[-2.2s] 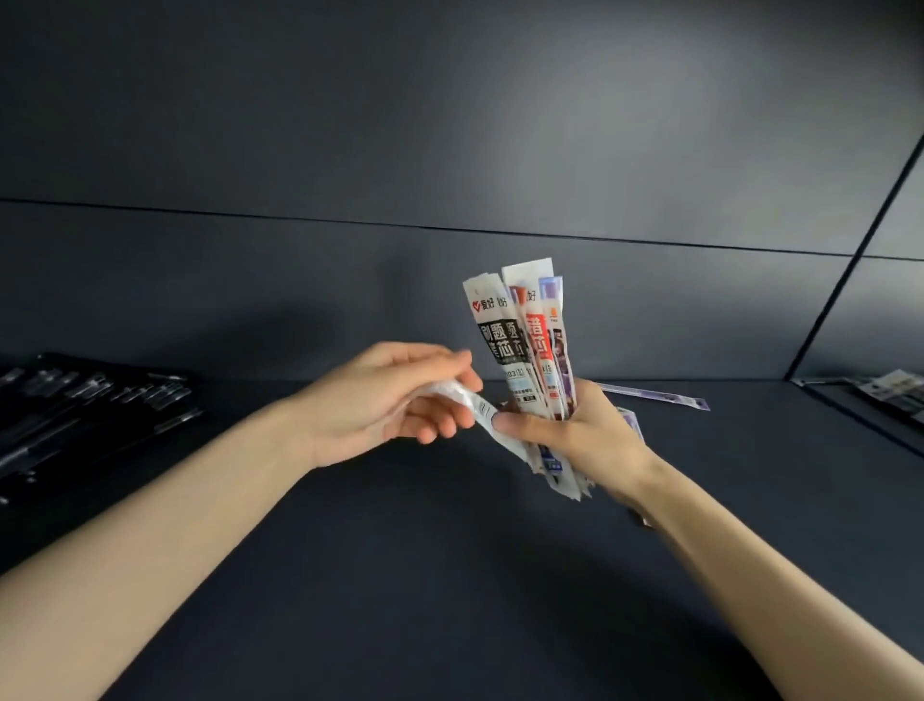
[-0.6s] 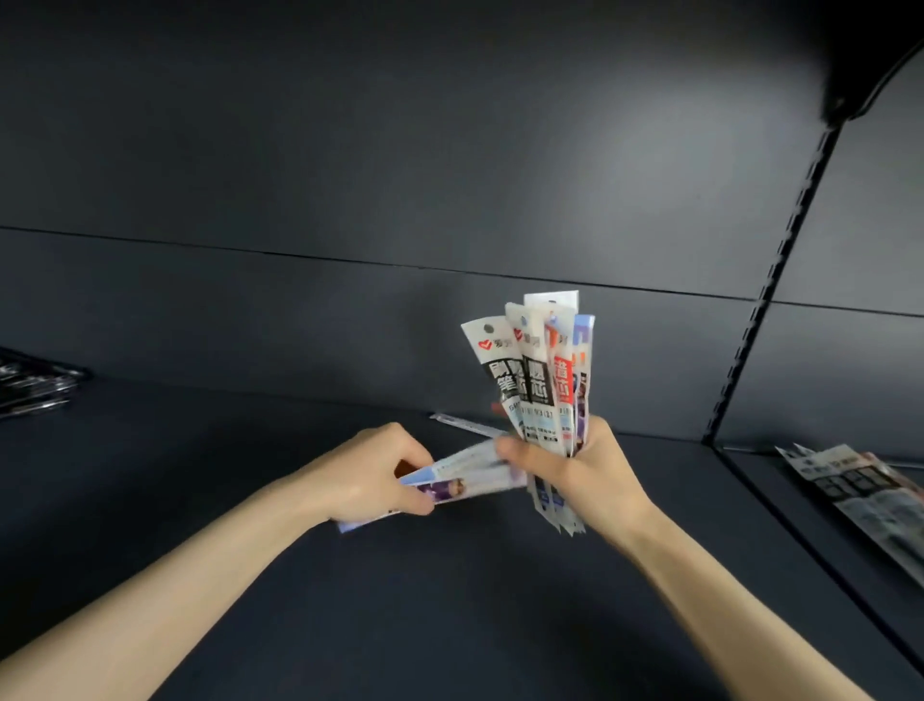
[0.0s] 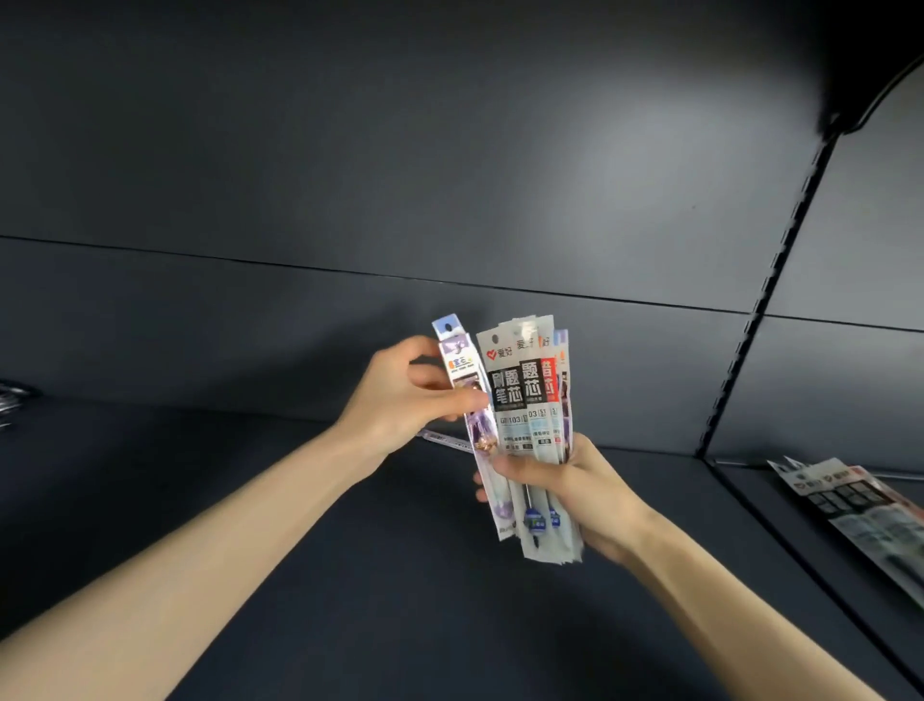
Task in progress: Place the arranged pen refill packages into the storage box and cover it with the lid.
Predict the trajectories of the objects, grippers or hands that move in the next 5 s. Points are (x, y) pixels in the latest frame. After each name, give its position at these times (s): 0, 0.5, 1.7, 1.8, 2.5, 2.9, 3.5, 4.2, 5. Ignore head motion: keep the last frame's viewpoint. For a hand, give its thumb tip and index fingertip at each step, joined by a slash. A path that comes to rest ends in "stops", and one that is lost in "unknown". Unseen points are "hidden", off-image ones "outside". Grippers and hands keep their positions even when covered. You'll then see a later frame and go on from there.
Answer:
bundle of pen refill packages: (534, 434) (570, 433) (469, 484) (471, 485) (661, 489) outside outside outside outside
narrow purple refill packages: (475, 422) (536, 406) hidden hidden hidden hidden hidden hidden hidden
slim purple refill package: (450, 441) (493, 478) hidden hidden hidden hidden hidden hidden hidden
left hand: (487, 402)/(472, 361) (460, 465)/(465, 452) (521, 447)/(516, 406) (516, 467)/(510, 417) (746, 445)/(733, 434) outside outside/(920, 490) outside/(883, 493) outside
right hand: (491, 463)/(479, 442) (523, 450)/(540, 451) (421, 538)/(425, 459) (417, 548)/(426, 463) (596, 543)/(582, 497) outside outside/(922, 484) outside/(894, 497) outside

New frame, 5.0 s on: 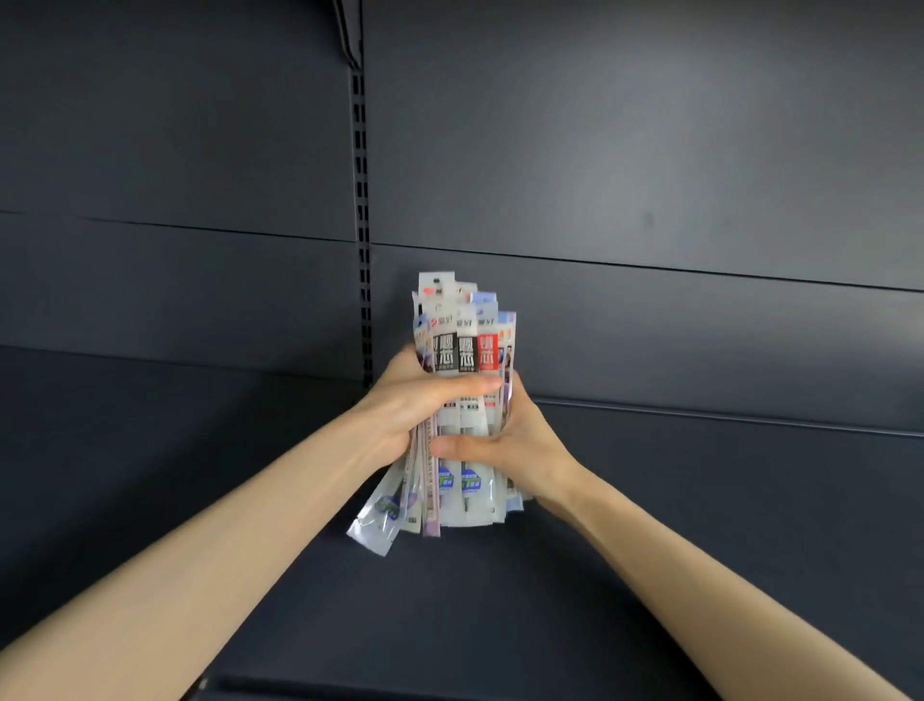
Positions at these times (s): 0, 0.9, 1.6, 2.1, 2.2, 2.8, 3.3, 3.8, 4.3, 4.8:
bundle of pen refill packages: (462, 408) (473, 392) (464, 392) (473, 381) (490, 374) outside outside outside outside outside
left hand: (503, 388)/(483, 350) (515, 415)/(505, 349) (497, 402)/(496, 358) (507, 384)/(508, 350) (529, 371)/(531, 339) outside outside outside outside outside
right hand: (435, 453)/(460, 367) (437, 446)/(446, 365) (431, 450)/(438, 372) (442, 439)/(448, 374) (460, 432)/(464, 368) outside outside outside outside outside

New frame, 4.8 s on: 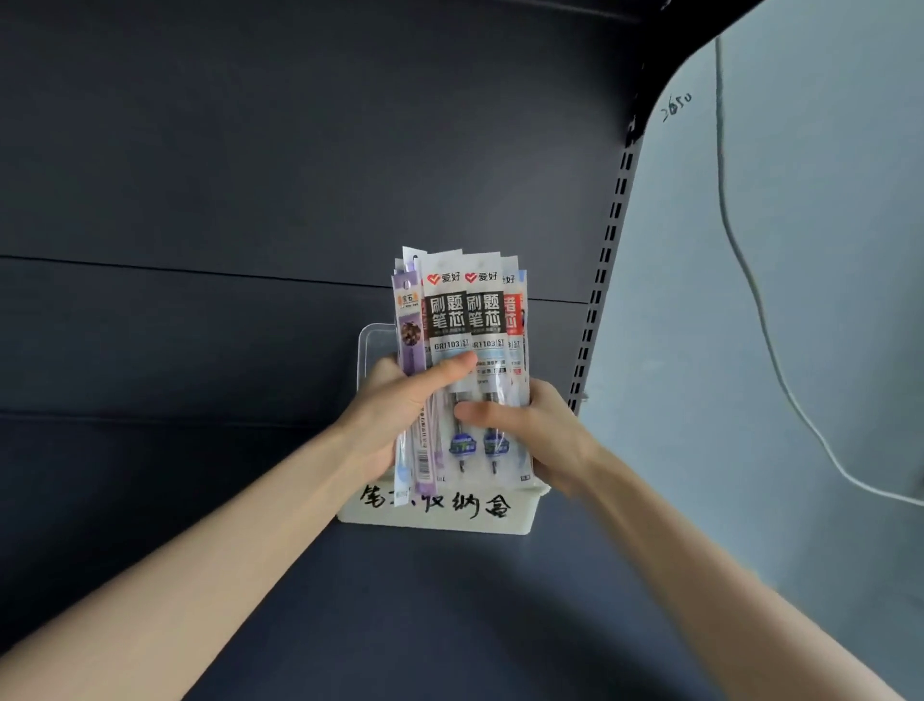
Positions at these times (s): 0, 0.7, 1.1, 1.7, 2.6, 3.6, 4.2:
bundle of pen refill packages: (462, 376) (434, 347) (416, 357) (426, 357) (419, 352) (299, 377) (288, 388)
left hand: (481, 362)/(483, 352) (428, 323)/(429, 323) (409, 333)/(420, 337) (444, 355)/(447, 339) (420, 341)/(416, 327) (321, 349)/(319, 342) (321, 365)/(323, 358)
right hand: (456, 417)/(451, 393) (443, 383)/(436, 349) (418, 394)/(415, 360) (423, 396)/(404, 366) (426, 371)/(419, 349) (438, 439)/(424, 419) (408, 446)/(409, 417)

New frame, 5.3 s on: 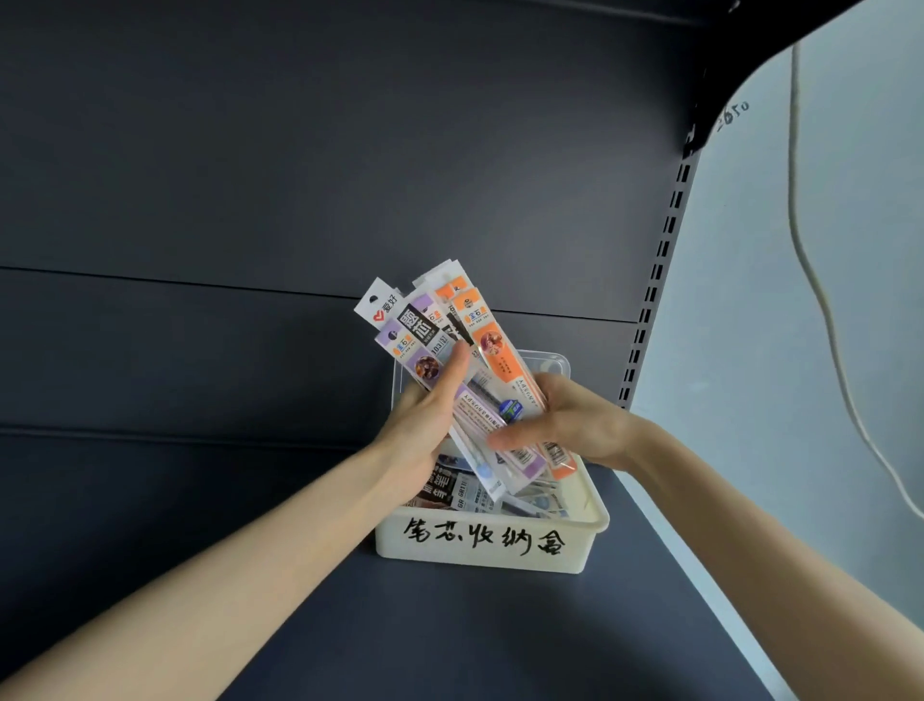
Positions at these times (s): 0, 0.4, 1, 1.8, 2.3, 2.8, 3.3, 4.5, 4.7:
bundle of pen refill packages: (469, 383) (474, 397) (477, 435) (499, 476) (491, 492) (502, 494) (504, 498) (500, 476) (500, 476)
clear plastic lid: (541, 367) (541, 367) (541, 367) (541, 367) (541, 367) (541, 367) (541, 367) (486, 391) (483, 389)
left hand: (475, 341)/(485, 348) (471, 351)/(464, 354) (444, 429)/(448, 461) (457, 425)/(425, 394) (443, 422)/(447, 423) (426, 416)/(428, 430) (454, 464)/(414, 501) (418, 391)/(390, 375) (426, 402)/(396, 379)
right hand: (487, 446)/(473, 408) (480, 461)/(461, 419) (513, 491)/(489, 454) (516, 516)/(471, 448) (460, 488)/(444, 437) (500, 472)/(483, 441) (500, 473)/(476, 463) (537, 416)/(558, 381) (523, 431)/(549, 389)

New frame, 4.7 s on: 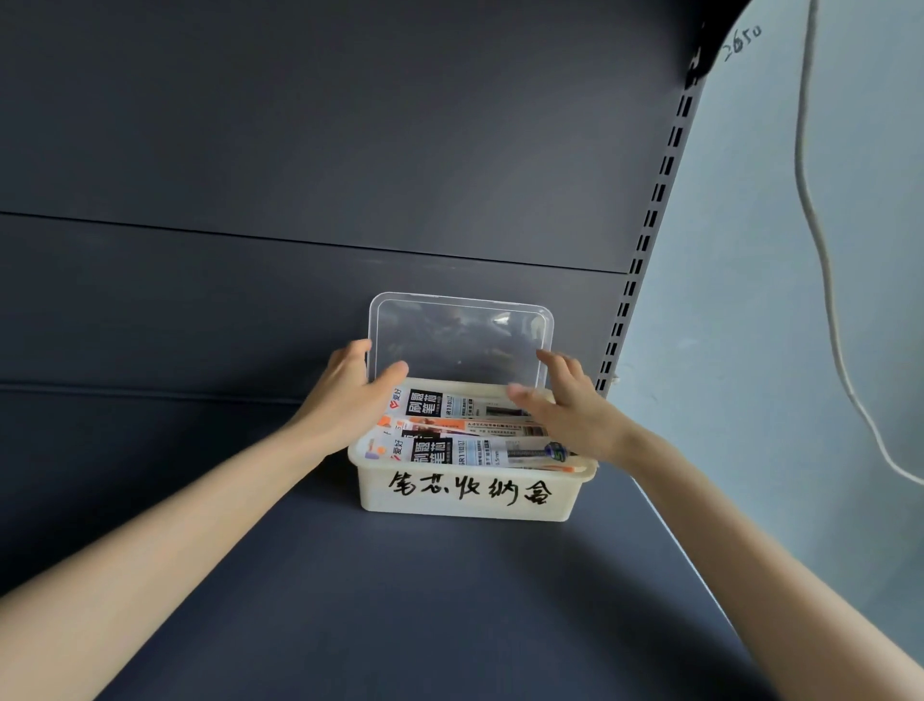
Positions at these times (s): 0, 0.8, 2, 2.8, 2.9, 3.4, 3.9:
clear plastic lid: (461, 341) (454, 344) (453, 398) stops
left hand: (403, 356)/(373, 333) (396, 345)/(363, 331) (392, 369)/(400, 365) (413, 373)/(404, 355) (412, 375)/(400, 356) (406, 368)/(406, 360) (383, 348)/(403, 356)
right hand: (504, 386)/(533, 344) (510, 361)/(538, 342) (516, 390)/(528, 371) (523, 391)/(526, 415) (517, 388)/(520, 412) (514, 385)/(512, 382) (518, 384)/(513, 371)

